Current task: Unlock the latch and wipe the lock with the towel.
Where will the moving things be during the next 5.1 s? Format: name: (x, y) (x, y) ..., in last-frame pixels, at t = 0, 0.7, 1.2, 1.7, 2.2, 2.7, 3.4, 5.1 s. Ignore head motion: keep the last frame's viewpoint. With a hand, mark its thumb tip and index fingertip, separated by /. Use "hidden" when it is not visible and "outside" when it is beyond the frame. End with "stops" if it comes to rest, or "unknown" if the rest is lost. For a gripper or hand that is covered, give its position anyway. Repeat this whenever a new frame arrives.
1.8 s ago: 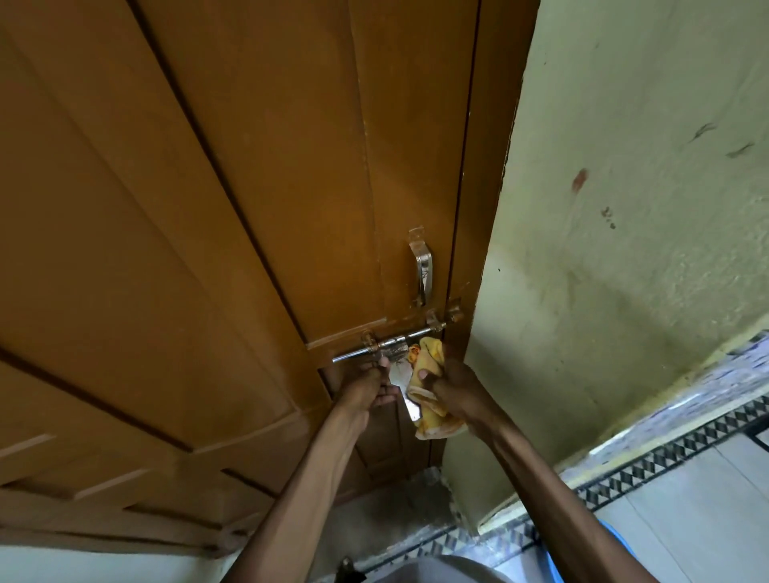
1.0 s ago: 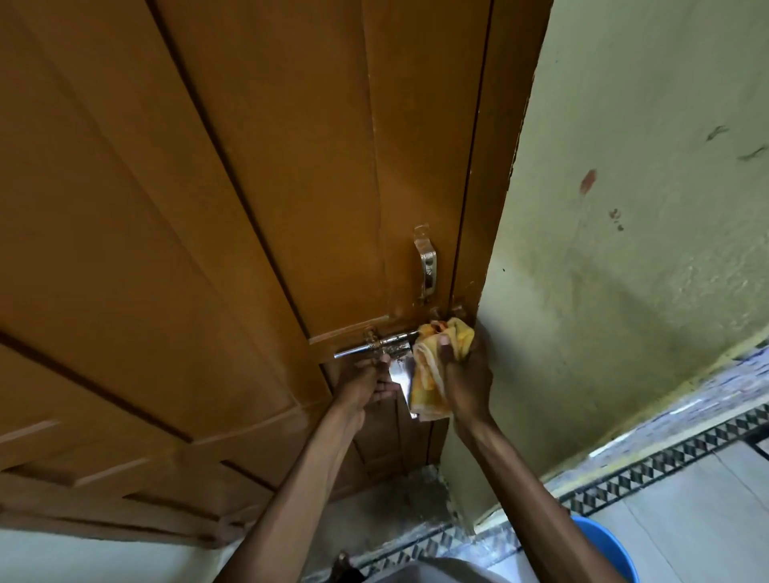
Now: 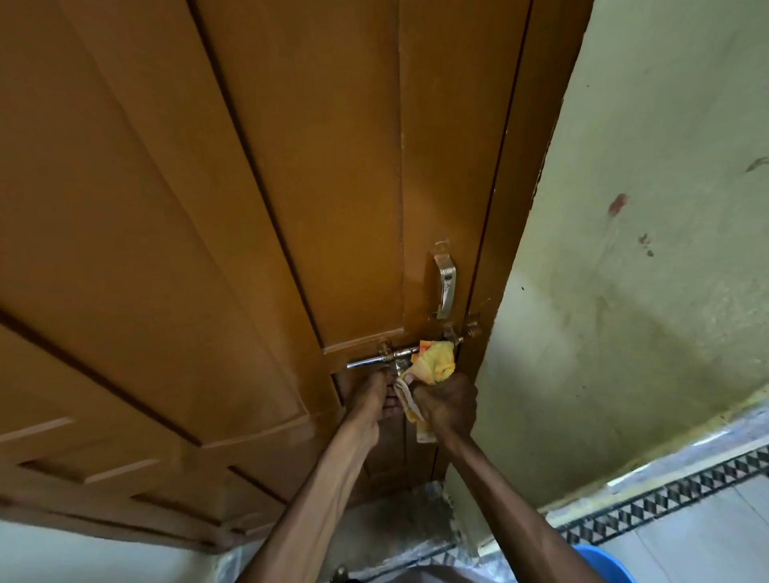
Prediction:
yellow-orange towel: (429, 375) (434, 396) (432, 391) (436, 396) (452, 416) (439, 395) (447, 441) (438, 418)
left hand: (389, 369)/(404, 380) (372, 370)/(391, 372) (359, 363)/(370, 359) (365, 362)/(366, 357) (361, 370)/(368, 362) stops
right hand: (408, 372)/(425, 378) (414, 390)/(418, 395) (420, 385)/(419, 383) (410, 382)/(413, 388) (436, 417)/(432, 415) (420, 391)/(418, 391) (428, 438)/(423, 436) (422, 428)/(425, 427)

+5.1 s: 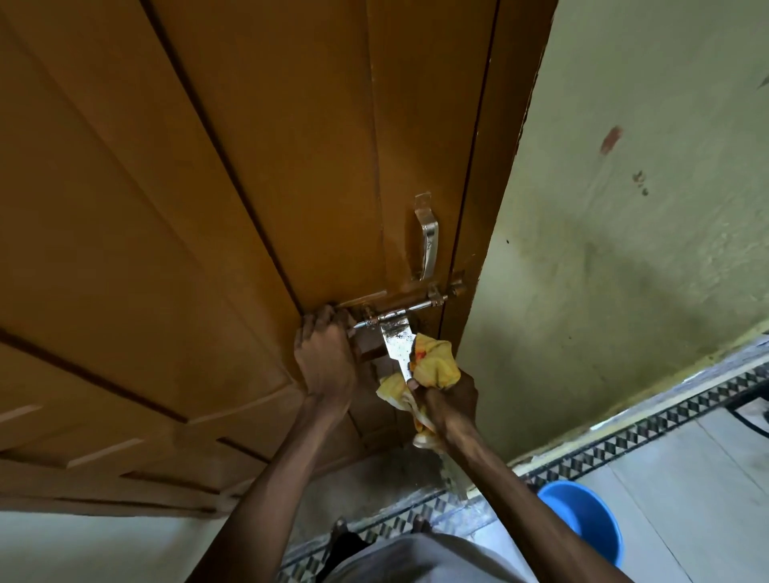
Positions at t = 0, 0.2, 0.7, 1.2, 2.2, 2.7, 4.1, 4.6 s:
yellow-orange towel: (424, 379) (424, 378) (433, 384) (458, 387) (403, 341) (432, 339) (410, 350) (415, 368)
left hand: (347, 339)/(350, 329) (346, 342)/(349, 332) (343, 341)/(349, 329) (379, 334)/(419, 342) (388, 337)/(423, 340) (389, 351)/(414, 349) (383, 347)/(397, 346) (376, 346)/(389, 346)
right hand: (409, 389)/(412, 388) (420, 386)/(420, 386) (431, 359)/(429, 360) (453, 367)/(446, 372) (396, 350)/(419, 337) (411, 335)/(449, 328) (402, 376)/(417, 343) (417, 408)/(424, 368)

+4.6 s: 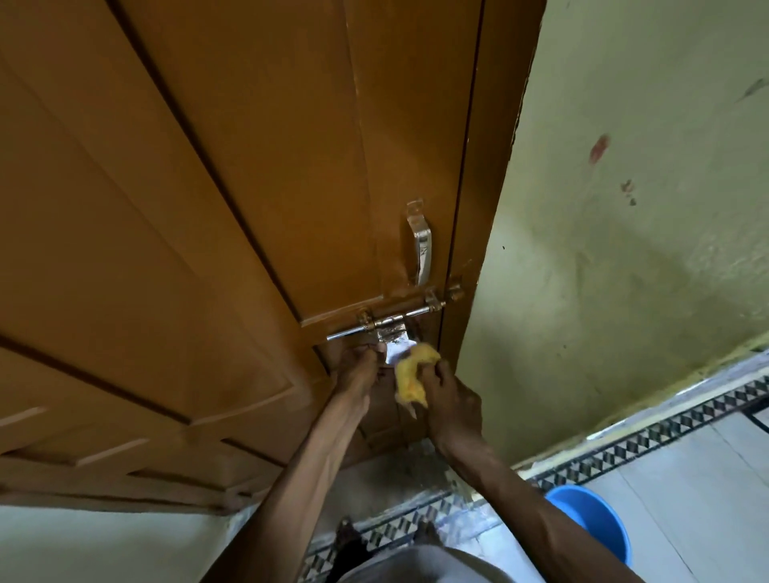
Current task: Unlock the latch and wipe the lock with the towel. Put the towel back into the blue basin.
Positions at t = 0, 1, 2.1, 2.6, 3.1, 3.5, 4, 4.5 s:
yellow-orange towel: (412, 374) (460, 446) outside outside outside outside (726, 572) (632, 560)
left hand: (374, 351)/(387, 351) (411, 417)/(423, 425) (719, 573)/outside outside outside (730, 555)/(752, 557) (738, 580)/(676, 565) (621, 561)/(605, 556)
right hand: (414, 413)/(421, 374) (475, 416)/(468, 408) outside/(718, 558) outside outside outside (751, 582)/(716, 534) (621, 538)/(613, 541)

